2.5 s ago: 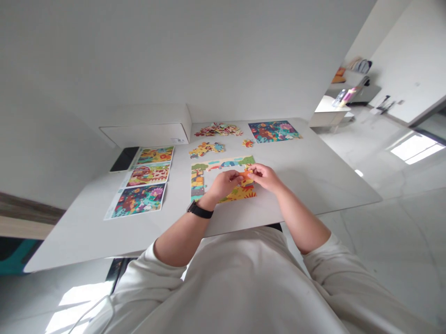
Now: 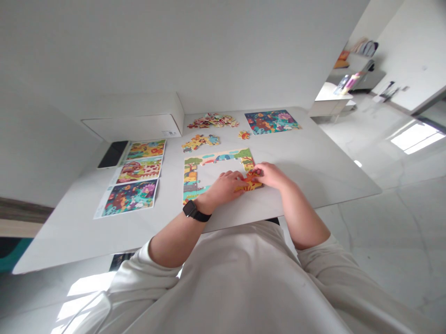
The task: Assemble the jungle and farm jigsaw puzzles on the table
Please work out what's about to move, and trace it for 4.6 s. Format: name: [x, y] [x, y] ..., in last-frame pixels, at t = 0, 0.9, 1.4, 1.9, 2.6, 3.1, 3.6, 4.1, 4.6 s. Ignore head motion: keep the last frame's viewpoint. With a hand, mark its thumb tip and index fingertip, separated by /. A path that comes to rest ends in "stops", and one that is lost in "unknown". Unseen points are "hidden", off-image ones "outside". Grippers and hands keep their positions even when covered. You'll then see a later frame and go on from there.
lion head puzzle piece: [245, 135] [245, 135] [245, 135] [245, 135] [245, 135] [245, 135] [244, 135] [242, 138] [245, 149]
left hand: [242, 191]/[249, 186] [244, 190]/[249, 184] [208, 183]/[208, 163] [194, 200]/[198, 188] [199, 194]/[202, 185] [207, 152]/[210, 157] [208, 150]/[208, 164] [207, 150]/[207, 163] [235, 190]/[237, 174]
right hand: [254, 180]/[252, 174] [255, 179]/[252, 173] [253, 178]/[252, 173] [250, 190]/[244, 179] [252, 187]/[244, 177] [249, 164]/[244, 157] [245, 138]/[244, 134] [244, 138]/[245, 137] [246, 151]/[251, 150]

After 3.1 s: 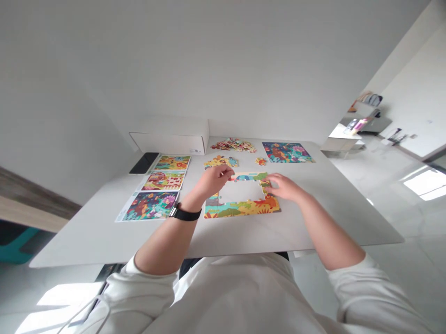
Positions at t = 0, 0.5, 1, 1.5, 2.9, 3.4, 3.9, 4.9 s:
lion head puzzle piece: [262, 161] [261, 162] [260, 164] [264, 175] [253, 184] [250, 187] [255, 193] [256, 195]
left hand: [231, 174]/[232, 178] [231, 172]/[228, 185] [231, 172]/[227, 184] [250, 214]/[253, 198] [247, 187]/[243, 186] [246, 185]/[240, 191] [245, 189]/[243, 194] [250, 206]/[257, 200]
right hand: [265, 189]/[261, 182] [262, 163]/[261, 160] [261, 164]/[262, 163] [264, 177]/[268, 176] [256, 183]/[259, 183] [257, 182]/[259, 184] [256, 187]/[255, 184] [258, 192]/[257, 189]

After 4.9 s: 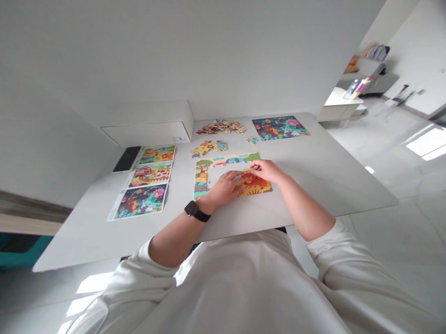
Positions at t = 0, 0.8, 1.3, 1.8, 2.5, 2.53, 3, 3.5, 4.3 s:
left hand: [242, 189]/[249, 182] [245, 192]/[250, 182] [247, 195]/[250, 182] [248, 196]/[250, 182] [229, 169]/[229, 173] [228, 167]/[227, 173] [172, 132]/[183, 144] [169, 116]/[176, 135] [174, 112]/[175, 129]
right hand: [250, 174]/[249, 171] [256, 170]/[256, 167] [255, 175]/[256, 171] [255, 174]/[256, 171] [257, 164]/[257, 165] [257, 164]/[257, 165] [256, 155]/[255, 155] [236, 148]/[234, 147] [223, 146]/[221, 145]

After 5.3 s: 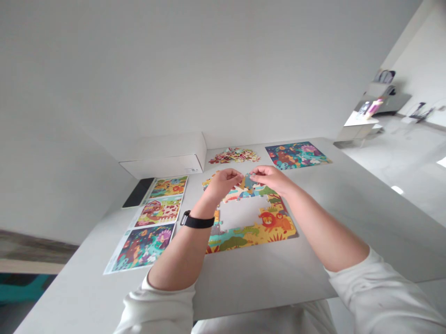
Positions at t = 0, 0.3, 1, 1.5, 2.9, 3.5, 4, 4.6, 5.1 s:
blue and yellow elephant puzzle piece: [249, 181] [247, 176] [247, 182] [245, 185] [250, 199] stops
left hand: [247, 176]/[241, 181] [244, 172]/[238, 178] [246, 179]/[240, 183] [244, 180]/[239, 183] [245, 199]/[244, 196] [247, 209]/[251, 197] [247, 209]/[251, 197] [246, 208]/[251, 193] [247, 209]/[250, 198]
right hand: [247, 178]/[249, 178] [250, 173]/[251, 174] [249, 177]/[252, 179] [248, 180]/[250, 179] [253, 198]/[255, 198] [253, 197]/[254, 195] [258, 189]/[257, 190] [256, 192]/[258, 191] [254, 199]/[257, 194]

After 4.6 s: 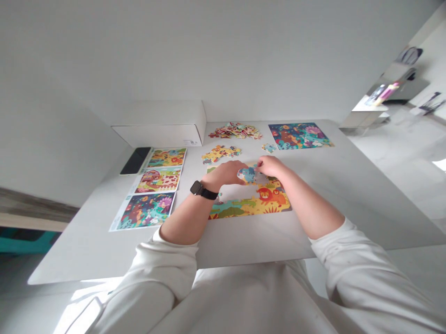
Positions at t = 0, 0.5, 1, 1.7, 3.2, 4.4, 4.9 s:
light blue elephant puzzle piece: [269, 148] [269, 148] [269, 148] [269, 147] [251, 160] [248, 153] [251, 155]
left hand: [244, 183]/[249, 170] [244, 184]/[248, 175] [232, 161]/[232, 160] [218, 129]/[214, 127] [247, 161]/[244, 162] [246, 151]/[240, 154] [247, 155]/[241, 157]
right hand: [254, 170]/[256, 169] [252, 176]/[255, 171] [265, 155]/[266, 156] [270, 151]/[272, 146] [247, 154]/[253, 151] [249, 151]/[254, 155] [251, 154]/[255, 149]

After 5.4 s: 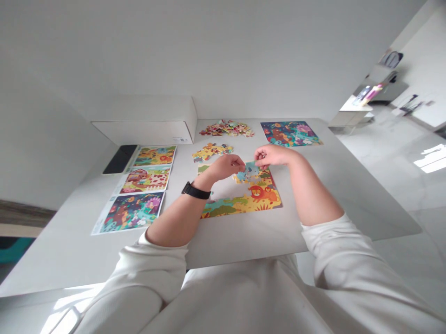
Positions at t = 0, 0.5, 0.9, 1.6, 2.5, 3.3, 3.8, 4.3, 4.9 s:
left hand: [244, 170]/[243, 169] [244, 174]/[244, 172] [240, 178]/[245, 173] [243, 180]/[248, 177] [246, 180]/[249, 179] [248, 189]/[253, 185] [211, 144]/[213, 144] [194, 152]/[191, 148] [200, 160]/[192, 153]
right hand: [253, 170]/[256, 163] [254, 177]/[257, 170] [253, 177]/[256, 173] [256, 175]/[255, 170] [258, 175]/[259, 171] [261, 180]/[257, 172] [258, 177]/[258, 172] [254, 172]/[260, 171] [252, 173]/[261, 172]

